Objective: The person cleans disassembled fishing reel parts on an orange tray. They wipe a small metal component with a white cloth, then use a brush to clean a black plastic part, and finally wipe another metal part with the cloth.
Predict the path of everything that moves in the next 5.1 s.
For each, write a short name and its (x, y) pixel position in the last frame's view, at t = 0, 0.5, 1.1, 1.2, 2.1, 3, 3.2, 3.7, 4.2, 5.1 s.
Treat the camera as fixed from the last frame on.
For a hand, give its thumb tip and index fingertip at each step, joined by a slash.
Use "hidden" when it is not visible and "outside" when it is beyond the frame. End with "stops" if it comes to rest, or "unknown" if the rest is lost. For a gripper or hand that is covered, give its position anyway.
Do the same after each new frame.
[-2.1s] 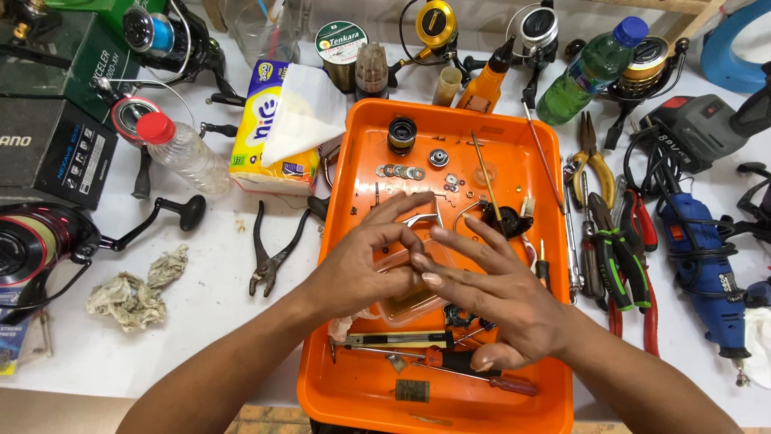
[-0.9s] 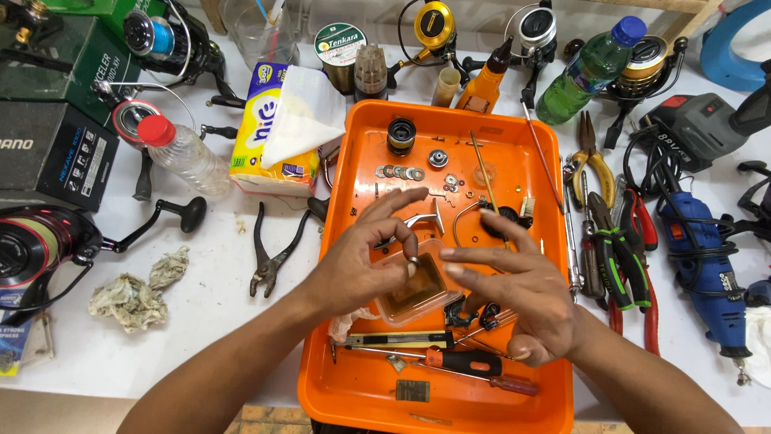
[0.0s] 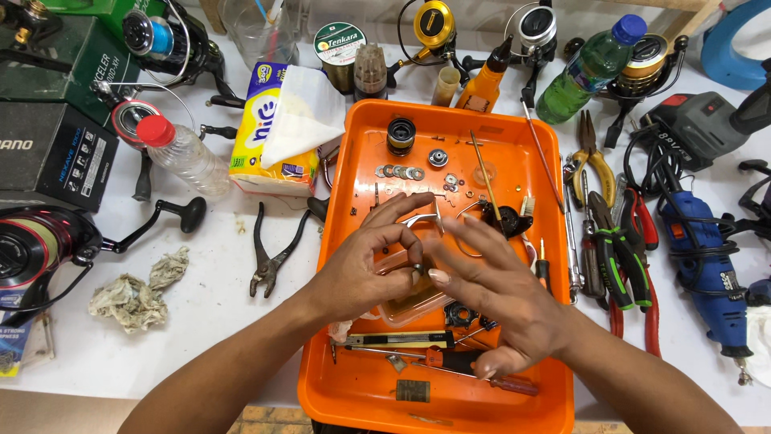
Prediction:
crumpled white tissue cloth: (342, 327) (342, 327) (342, 327) (342, 327) (342, 327) (342, 327) (342, 327) (342, 327) (342, 327) (401, 275)
left hand: (422, 275)/(413, 270) (414, 272)/(407, 264) (414, 278)/(412, 272) (417, 278)/(413, 270) (400, 281)/(401, 262) (401, 274)/(389, 258) (422, 283)/(412, 261) (422, 278)/(419, 269) (429, 285)/(422, 279) (397, 271)/(404, 264)
right hand: (480, 377)/(434, 278) (526, 349)/(463, 271) (517, 332)/(461, 262) (518, 329)/(462, 259) (431, 284)/(435, 274) (415, 273)/(405, 270) (431, 268)/(417, 263) (443, 280)/(435, 270) (461, 340)/(434, 281) (362, 318)/(368, 329)

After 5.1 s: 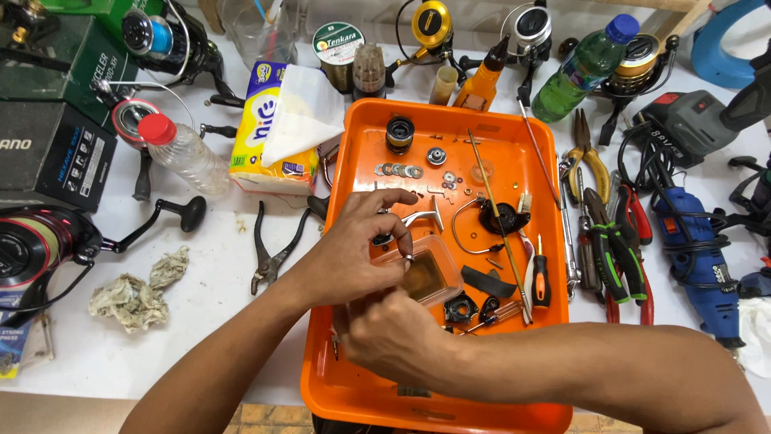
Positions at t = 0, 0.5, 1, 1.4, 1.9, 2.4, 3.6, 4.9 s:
small metal ball bearing: (408, 258) (406, 237) hidden hidden hidden hidden hidden hidden
crumpled white tissue cloth: (401, 272) (428, 246) (450, 248) (448, 265) (458, 265) (451, 272) (450, 259) (450, 263)
left hand: (400, 266)/(406, 259) (404, 249)/(400, 233) (442, 261)/(439, 251) (438, 268)/(443, 235) (447, 270)/(452, 256) (447, 267)/(454, 245) (447, 273)/(442, 225) (442, 271)/(424, 235)
right hand: (364, 314)/(370, 325) (435, 256)/(425, 240) (471, 243)/(450, 242) (445, 278)/(439, 242) (458, 262)/(448, 253) (455, 267)/(445, 266) (460, 259)/(446, 252) (450, 278)/(448, 256)

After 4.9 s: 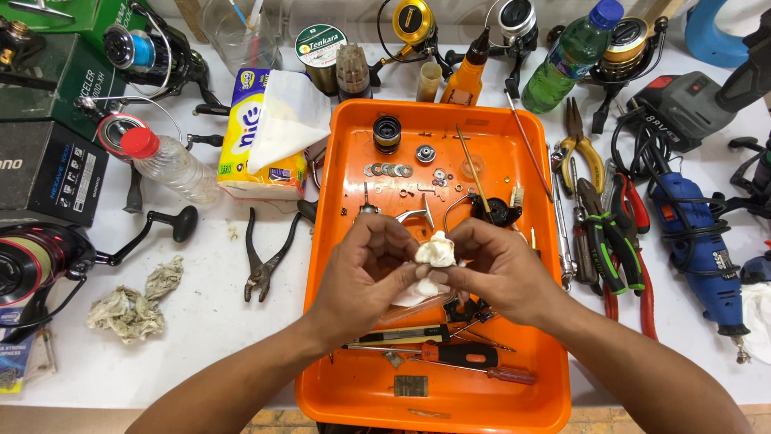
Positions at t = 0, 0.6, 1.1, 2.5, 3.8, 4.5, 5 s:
left hand: (426, 272)/(407, 236) (433, 284)/(434, 244) (426, 267)/(424, 241) (424, 268)/(412, 276) (430, 276)/(425, 270) (425, 272)/(417, 263) (420, 265)/(415, 261)
right hand: (436, 278)/(434, 256) (443, 263)/(441, 261) (441, 281)/(422, 274) (453, 249)/(440, 254) (453, 273)/(440, 259) (440, 275)/(439, 260) (447, 271)/(437, 254)

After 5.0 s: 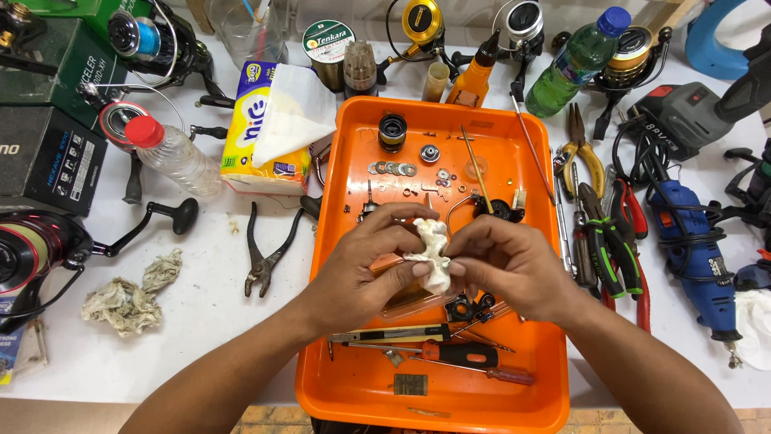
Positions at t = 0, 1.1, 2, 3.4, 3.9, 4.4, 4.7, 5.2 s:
crumpled white tissue cloth: (431, 253) (351, 195) (333, 182) (374, 224) (415, 291) (414, 306) (401, 293) (402, 294)
black plastic reel side cover: (461, 309) (461, 309) (461, 309) (465, 304) (463, 308) (450, 306) (439, 296) (438, 297)
left hand: (431, 263)/(425, 258) (361, 199)/(349, 163) (343, 183)/(332, 168) (378, 231)/(392, 221) (452, 358)/(453, 271) (465, 362)/(442, 277) (451, 349)/(431, 261) (440, 348)/(431, 263)
right hand: (454, 270)/(444, 253) (450, 237)/(449, 234) (469, 184)/(469, 174) (475, 298)/(483, 294) (468, 295)/(475, 286) (458, 287)/(449, 280) (445, 269)/(426, 262) (465, 305)/(446, 293)

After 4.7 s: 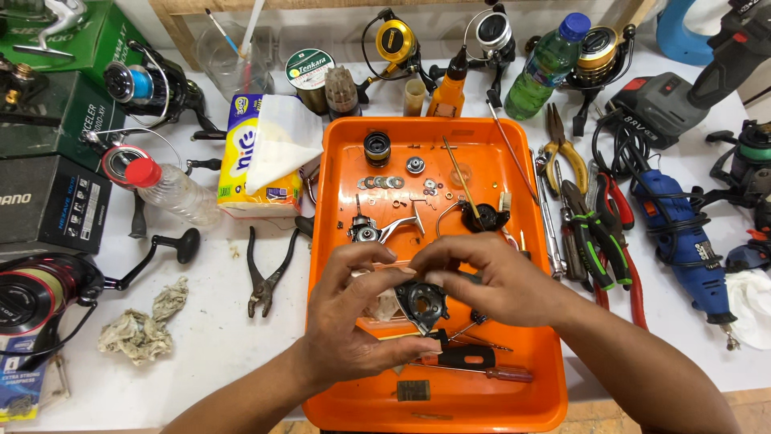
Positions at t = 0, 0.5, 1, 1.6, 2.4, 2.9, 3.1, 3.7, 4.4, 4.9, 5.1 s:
crumpled white tissue cloth: (382, 304) (382, 304) (468, 330) (471, 364) stops
black plastic reel side cover: (422, 303) (422, 304) (364, 247) (386, 248) (395, 294) (392, 295) (389, 296) (397, 307) stops
long wooden-handled paintbrush: (479, 222) (479, 222) (479, 222) (479, 226) (550, 229) (524, 267) (489, 273) (495, 298) (495, 337) (502, 328) (495, 332)
left hand: (435, 351)/(409, 271) (422, 351)/(411, 273) (379, 291)/(357, 220) (387, 277)/(380, 218) (389, 316)/(396, 279) (382, 309)/(388, 282) (379, 311)/(386, 282) (382, 319)/(387, 291) (377, 304)/(381, 301) (382, 320)/(387, 292) (384, 316)/(386, 292)
right hand: (428, 276)/(411, 271) (452, 308)/(433, 298) (475, 328)/(473, 324) (490, 238)/(502, 239) (504, 260)/(502, 261) (427, 289)/(415, 279) (412, 291)/(404, 286) (414, 304)/(413, 302) (412, 315)/(407, 306) (411, 315)/(410, 319) (411, 315)/(414, 317)

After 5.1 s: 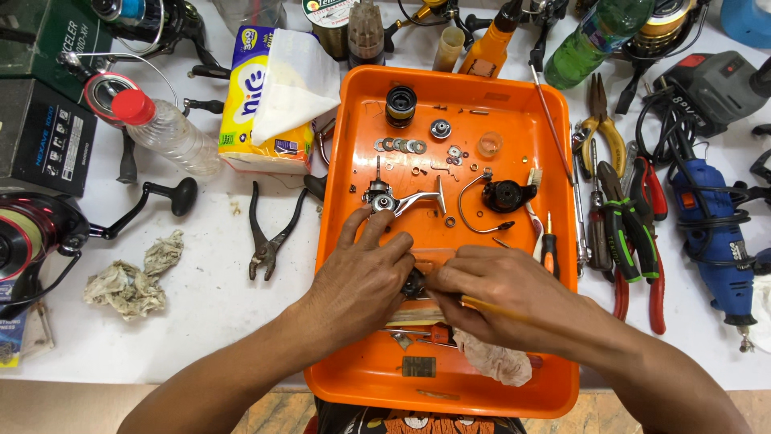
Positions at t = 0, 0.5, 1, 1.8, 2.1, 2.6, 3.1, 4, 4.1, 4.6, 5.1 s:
long wooden-handled paintbrush: (536, 325) (531, 279) (534, 247) (472, 306) (527, 272) (550, 223) (505, 234) (434, 236) (434, 244) (490, 270) (543, 225)
left hand: (396, 290)/(401, 265) (397, 276)/(398, 267) (402, 275)/(401, 265) (397, 288)/(389, 262) (399, 291)/(393, 261) (399, 285)/(408, 250) (399, 285)/(409, 254) (403, 281)/(397, 259) (403, 286)/(398, 257) (402, 286)/(397, 256) (404, 287)/(405, 255)
right hand: (434, 295)/(437, 298) (438, 282)/(436, 286) (433, 275)/(432, 275) (416, 282)/(414, 281) (438, 276)/(433, 278) (452, 253)/(440, 252) (440, 263)/(437, 264) (407, 261)/(423, 261) (407, 270)/(424, 270) (417, 273)/(430, 274) (440, 260)/(443, 267)

